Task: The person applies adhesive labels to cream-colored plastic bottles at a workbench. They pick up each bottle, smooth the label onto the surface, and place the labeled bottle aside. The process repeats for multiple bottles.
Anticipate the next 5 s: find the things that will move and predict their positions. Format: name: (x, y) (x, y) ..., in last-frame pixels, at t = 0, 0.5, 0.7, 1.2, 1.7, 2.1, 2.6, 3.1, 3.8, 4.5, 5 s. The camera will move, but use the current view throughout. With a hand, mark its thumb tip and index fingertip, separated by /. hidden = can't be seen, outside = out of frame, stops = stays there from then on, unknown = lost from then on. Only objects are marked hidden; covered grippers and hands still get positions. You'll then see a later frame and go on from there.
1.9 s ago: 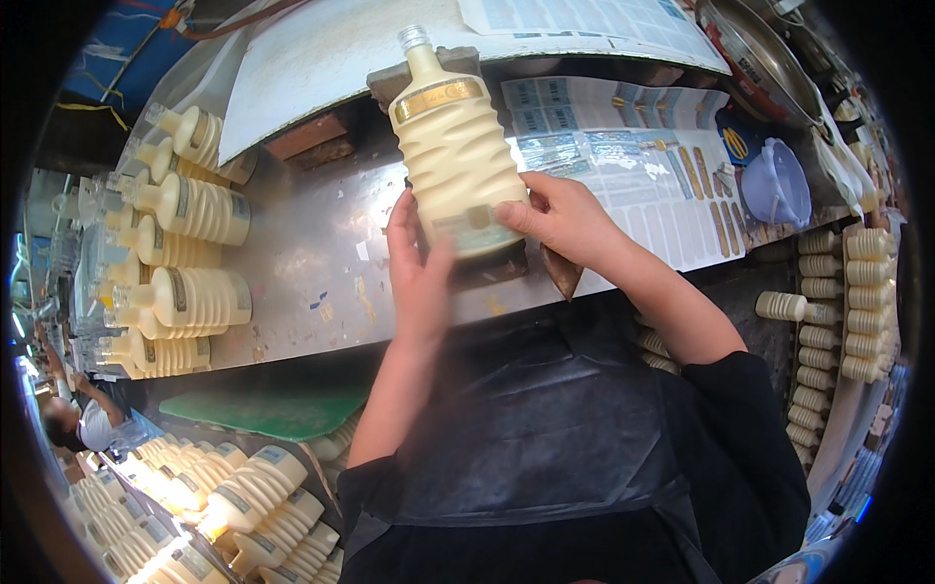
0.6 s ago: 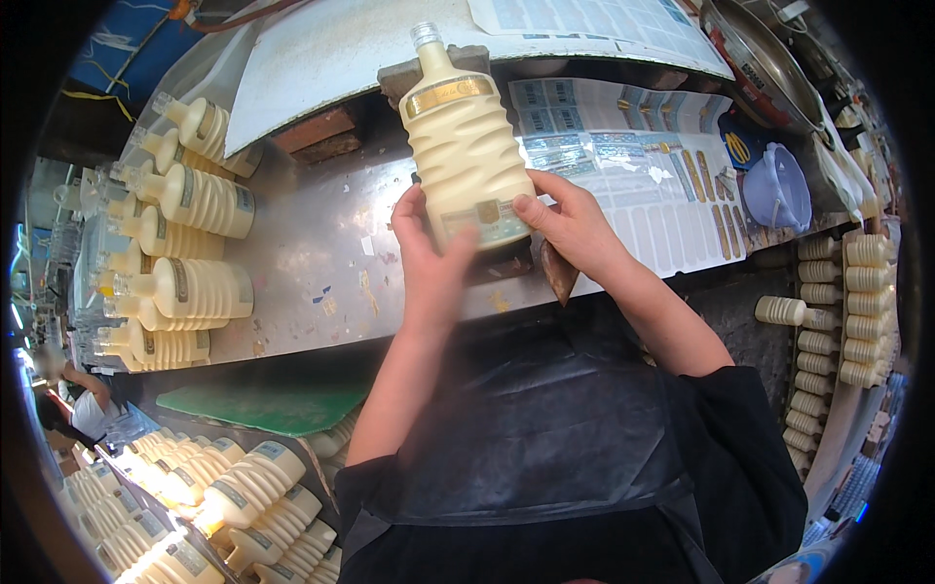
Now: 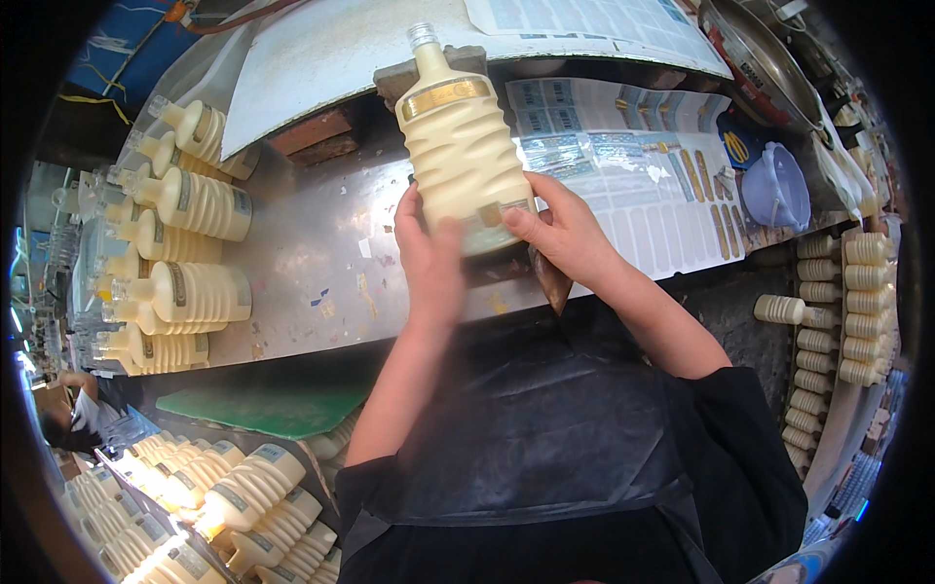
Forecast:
brown flat scraper: (552, 280) (553, 263) (562, 279) (570, 233) (566, 243) (561, 235) (554, 271) (703, 206) (807, 203) (573, 271) (570, 266)
translucent label with gold emblem: (488, 226) (484, 227) (485, 227) (481, 226) (490, 224) (500, 222) (487, 223) (643, 141) (572, 175) (483, 221) (484, 223)
left hand: (442, 211)/(419, 185) (440, 214)/(418, 184) (451, 218)/(412, 187) (492, 228)/(419, 185) (506, 243)/(476, 203) (511, 238)/(509, 223) (497, 239)/(480, 217) (458, 243)/(411, 205) (456, 249)/(417, 205) (441, 217)/(423, 190) (450, 220)/(418, 191)
right hand: (508, 212)/(505, 182) (522, 189)/(511, 182) (535, 197)/(526, 194) (580, 217)/(568, 202) (575, 226)/(570, 205) (575, 215)/(564, 200) (512, 214)/(524, 220) (686, 141)/(682, 141) (807, 161)/(812, 164) (527, 204)/(527, 219) (528, 204)/(529, 206)

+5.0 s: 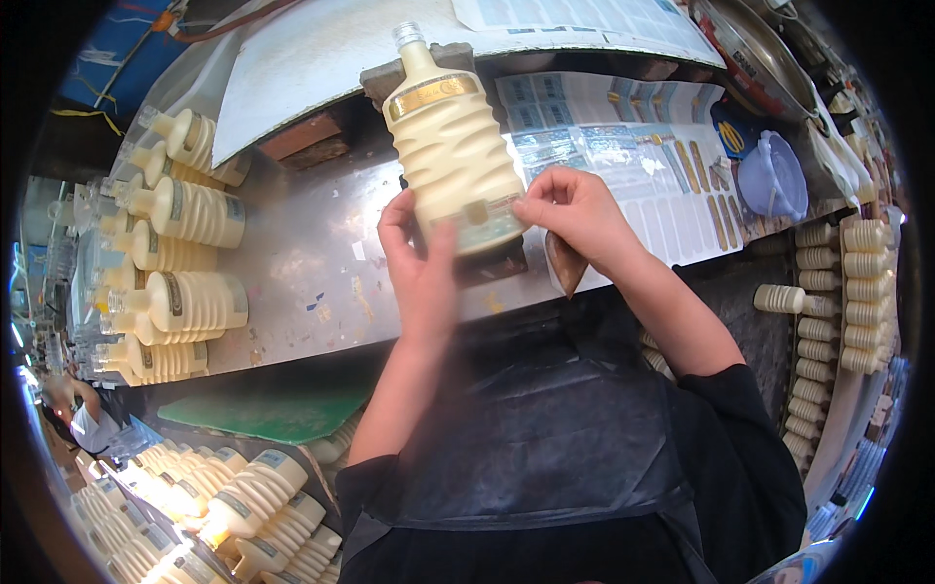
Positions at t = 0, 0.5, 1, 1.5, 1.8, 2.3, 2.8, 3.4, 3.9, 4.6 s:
brown flat scraper: (565, 263) (535, 268) (558, 274) (557, 275) (557, 275) (559, 273) (559, 273) (559, 273) (563, 265) (553, 304)
translucent label with gold emblem: (476, 222) (475, 226) (477, 226) (478, 226) (478, 227) (478, 227) (476, 228) (475, 228) (473, 228) (447, 234)
right hand: (521, 201)/(522, 203) (486, 205)/(516, 167) (496, 219)/(511, 199) (495, 222)/(512, 196) (496, 224)/(512, 197) (505, 211)/(506, 193) (503, 213)/(507, 192) (501, 213)/(507, 192) (522, 191)/(500, 188) (521, 228)/(491, 196)

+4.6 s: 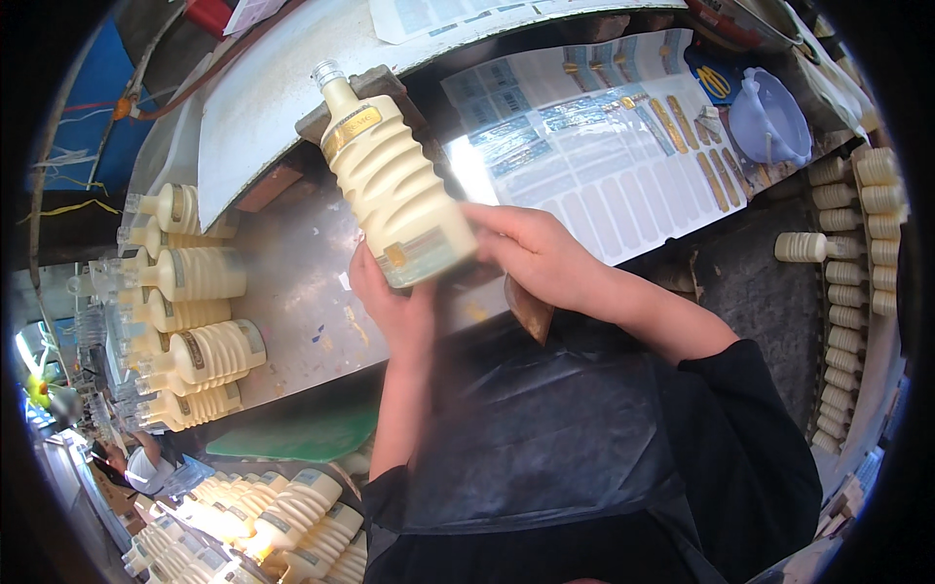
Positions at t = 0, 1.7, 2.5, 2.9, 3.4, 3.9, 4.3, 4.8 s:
brown flat scraper: (530, 308) (541, 269) (538, 270) (532, 271) (533, 273) (529, 274) (529, 272) (440, 236)
translucent label with gold emblem: (415, 255) (452, 236) (443, 241) (441, 245) (441, 247) (441, 246) (442, 246) (426, 254)
left hand: (438, 259)/(378, 229) (432, 254)/(395, 227) (393, 256)/(379, 231) (396, 253)/(377, 231) (397, 255)/(378, 232) (399, 252)/(376, 232) (401, 251)/(376, 233) (429, 259)/(367, 230)
right hand: (483, 237)/(449, 210) (469, 231)/(476, 215) (470, 213)/(462, 196) (466, 218)/(460, 200) (467, 221)/(461, 202) (465, 219)/(459, 198) (468, 221)/(464, 195) (459, 231)/(444, 202)

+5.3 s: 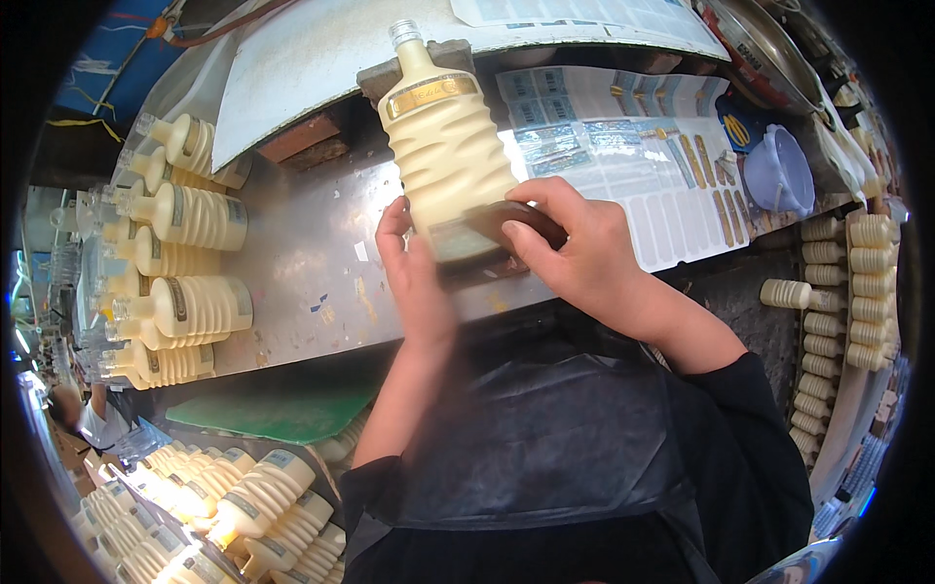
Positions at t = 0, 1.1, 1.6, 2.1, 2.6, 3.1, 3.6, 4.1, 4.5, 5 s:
brown flat scraper: (507, 225) (538, 228) (492, 225) (454, 237) (477, 230) (497, 225) (489, 256) (501, 251) (501, 255) (531, 234)
translucent label with gold emblem: (466, 238) (468, 233) (472, 215) (475, 212) (472, 220) (469, 227) (465, 231) (462, 236) (457, 234) (467, 225)
left hand: (416, 229)/(405, 198) (425, 238)/(405, 205) (460, 247)/(417, 204) (461, 246)/(417, 205) (454, 250)/(416, 207) (441, 232)/(403, 190) (435, 215)/(399, 189) (438, 222)/(394, 193) (464, 252)/(403, 203) (463, 248)/(400, 203)
right hand: (516, 227)/(515, 199) (541, 210)/(535, 191) (535, 241)/(524, 235) (493, 266)/(467, 255) (461, 279)/(441, 262) (500, 209)/(509, 186) (496, 225)/(501, 206) (511, 221)/(514, 204) (517, 228)/(517, 208) (538, 207)/(536, 196)

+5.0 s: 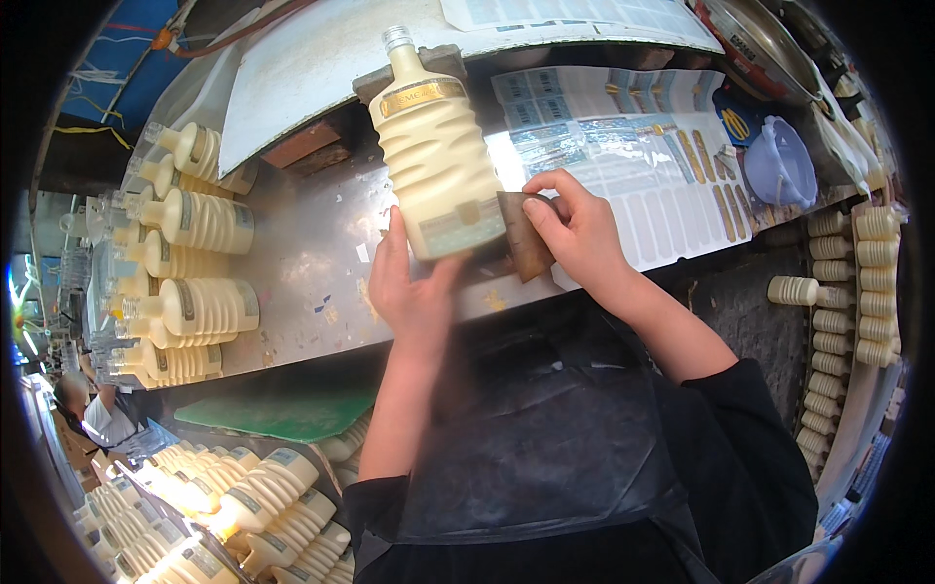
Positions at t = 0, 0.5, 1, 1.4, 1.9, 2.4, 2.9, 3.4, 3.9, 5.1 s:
brown flat scraper: (527, 232) (507, 194) (532, 216) (505, 211) (452, 265) (474, 243) (493, 222) (522, 226) (535, 220) (542, 215)
translucent label with gold emblem: (463, 225) (463, 225) (462, 222) (465, 223) (488, 213) (489, 204) (464, 224) (465, 224) (464, 223) (473, 228)
left hand: (461, 248)/(398, 204) (458, 247)/(399, 204) (459, 249)/(398, 205) (461, 249)/(400, 205) (478, 238)/(420, 199) (468, 231)/(426, 197) (460, 234)/(412, 203) (415, 217)/(404, 200) (412, 228)/(398, 203) (471, 266)/(419, 231)
right hand: (533, 205)/(531, 195) (511, 193)/(502, 172) (532, 226)/(534, 213) (528, 236)/(518, 221) (499, 283)/(479, 267) (477, 277)/(461, 262) (496, 207)/(506, 182) (524, 205)/(531, 186) (539, 193)/(543, 179) (546, 195)/(548, 179)

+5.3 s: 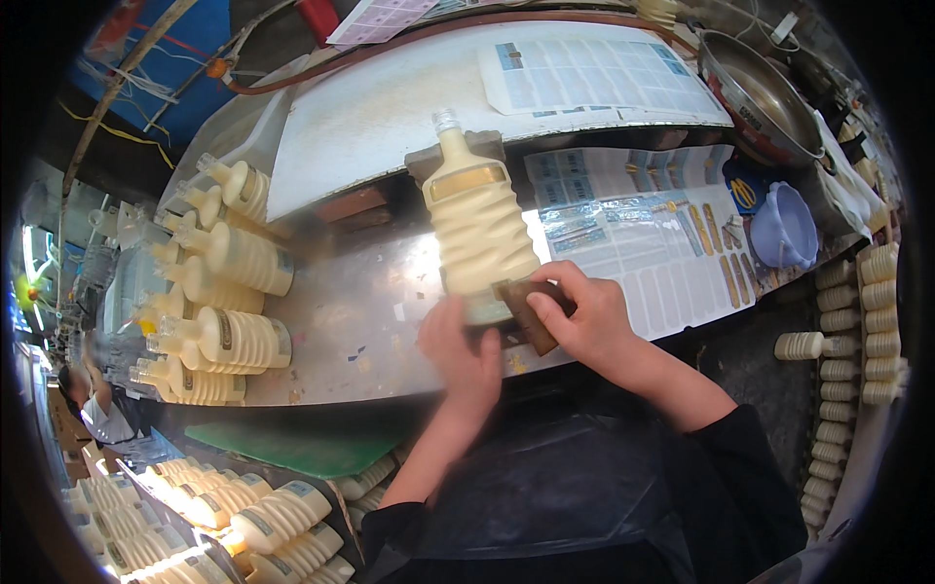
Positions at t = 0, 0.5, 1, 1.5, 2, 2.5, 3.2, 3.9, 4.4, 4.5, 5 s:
cream ribbed bottle: (478, 232) (482, 237) (483, 241) (487, 236) (485, 239) (479, 238) (486, 225) (485, 233) (474, 233) (468, 241) (439, 286)
brown flat scraper: (532, 312) (471, 204) (534, 177) (520, 177) (506, 178) (548, 181) (568, 269) (527, 183) (451, 259) (428, 282) (502, 304)
translucent label with gold emblem: (492, 302) (507, 304) (508, 310) (510, 309) (511, 308) (505, 307) hidden hidden hidden hidden hidden
left hand: (497, 332)/(455, 297) (439, 192)/(416, 185) (433, 191)/(438, 190) (419, 207)/(433, 195) (429, 225)/(442, 222) (488, 326)/(452, 297) (497, 308)/(472, 268) (435, 179)/(445, 171) (422, 167)/(440, 162) (423, 176)/(433, 168) (390, 232)/(375, 231)
right hand: (544, 288)/(546, 271) (476, 178)/(482, 159) (536, 164)/(536, 151) (438, 249)/(421, 230) (509, 166)/(515, 152) (554, 162)/(545, 158) (535, 209)/(521, 249) (529, 172)/(531, 150) (470, 292)/(457, 277) (463, 315)/(447, 300) (522, 307)/(504, 293)

